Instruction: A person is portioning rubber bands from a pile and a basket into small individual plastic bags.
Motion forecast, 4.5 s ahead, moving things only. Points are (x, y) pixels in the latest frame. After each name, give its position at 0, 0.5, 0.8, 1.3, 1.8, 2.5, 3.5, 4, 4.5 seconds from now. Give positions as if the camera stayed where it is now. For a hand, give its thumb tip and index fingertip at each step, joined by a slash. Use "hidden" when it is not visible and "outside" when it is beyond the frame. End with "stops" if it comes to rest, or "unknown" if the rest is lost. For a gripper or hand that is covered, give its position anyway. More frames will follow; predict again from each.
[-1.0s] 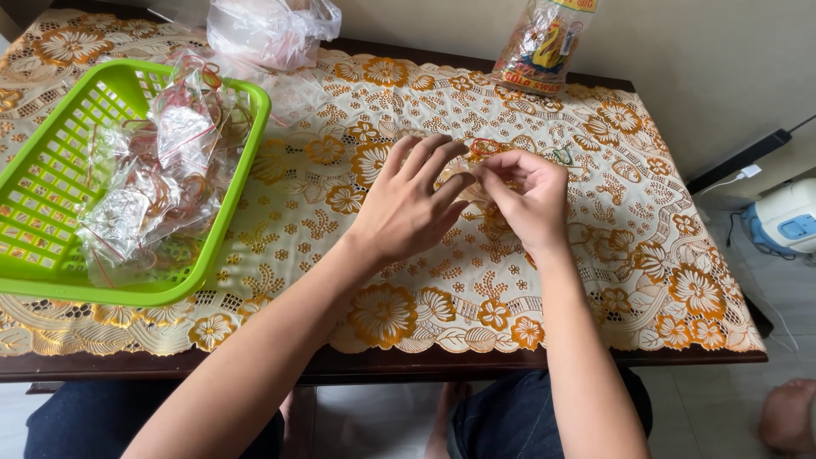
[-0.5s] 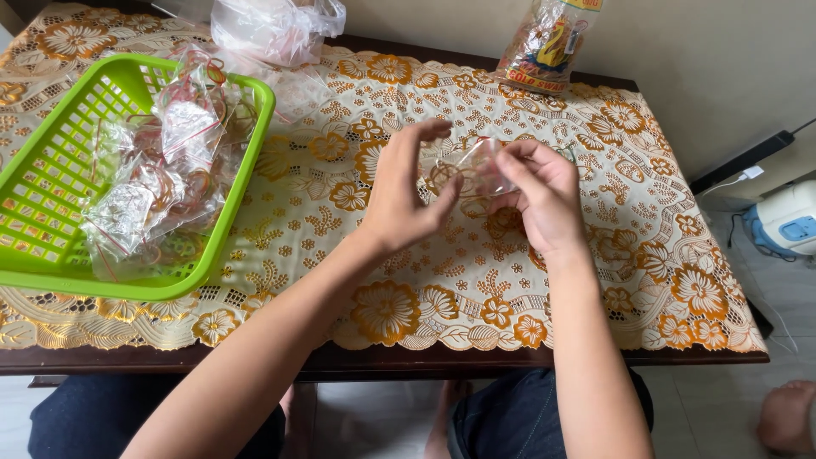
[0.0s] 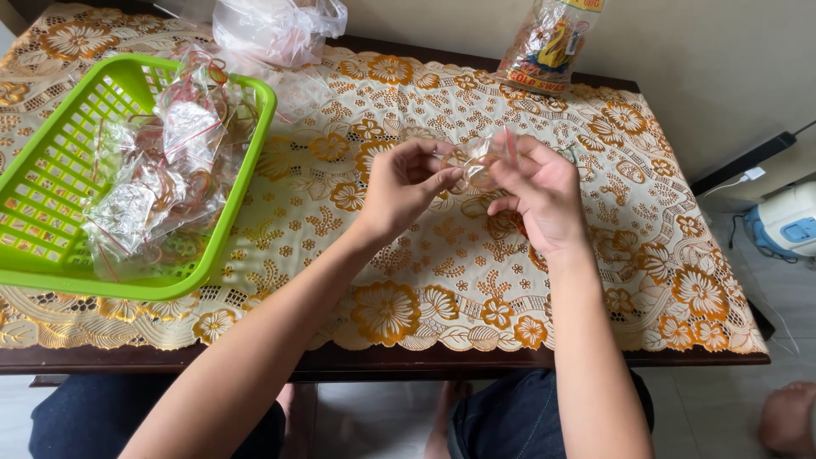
small clear zip bag: (464, 163) (469, 157) (461, 161) (461, 184) (458, 185) (434, 179) (451, 168) (445, 174) (450, 175)
thin orange rubber band: hidden hidden hidden hidden hidden (475, 208) (480, 169) (469, 182) (472, 177)
left hand: (465, 176)/(457, 150) (434, 158)/(434, 121) (428, 160)/(439, 124) (474, 231)/(476, 134) (471, 201)/(475, 157) (456, 179)/(450, 140) (468, 190)/(454, 134) (462, 200)/(457, 146) (459, 200)/(456, 148)
right hand: (496, 159)/(496, 143) (509, 153)/(503, 152) (498, 161)/(489, 164) (465, 185)/(472, 179) (478, 174)/(484, 176) (470, 223)/(474, 219) (486, 158)/(487, 157) (467, 184)/(466, 178) (472, 174)/(470, 184)

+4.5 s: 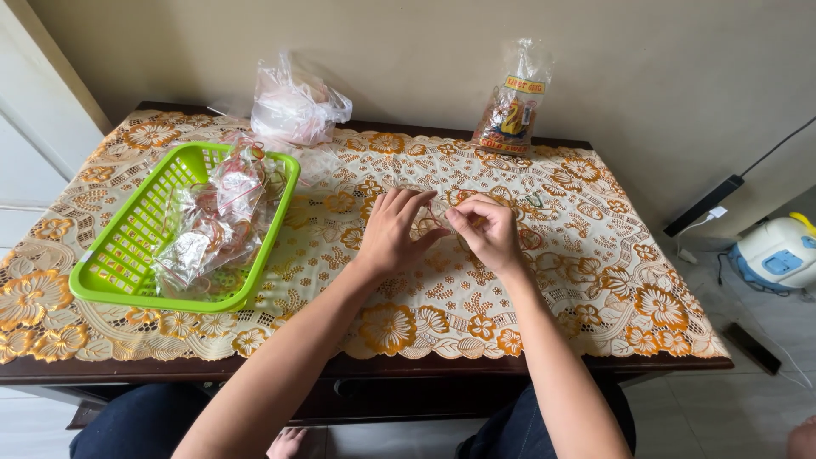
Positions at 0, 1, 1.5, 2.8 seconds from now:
right hand: (448, 212)/(448, 220) (432, 225)/(439, 233) (429, 229)/(438, 237) (429, 221)/(430, 222)

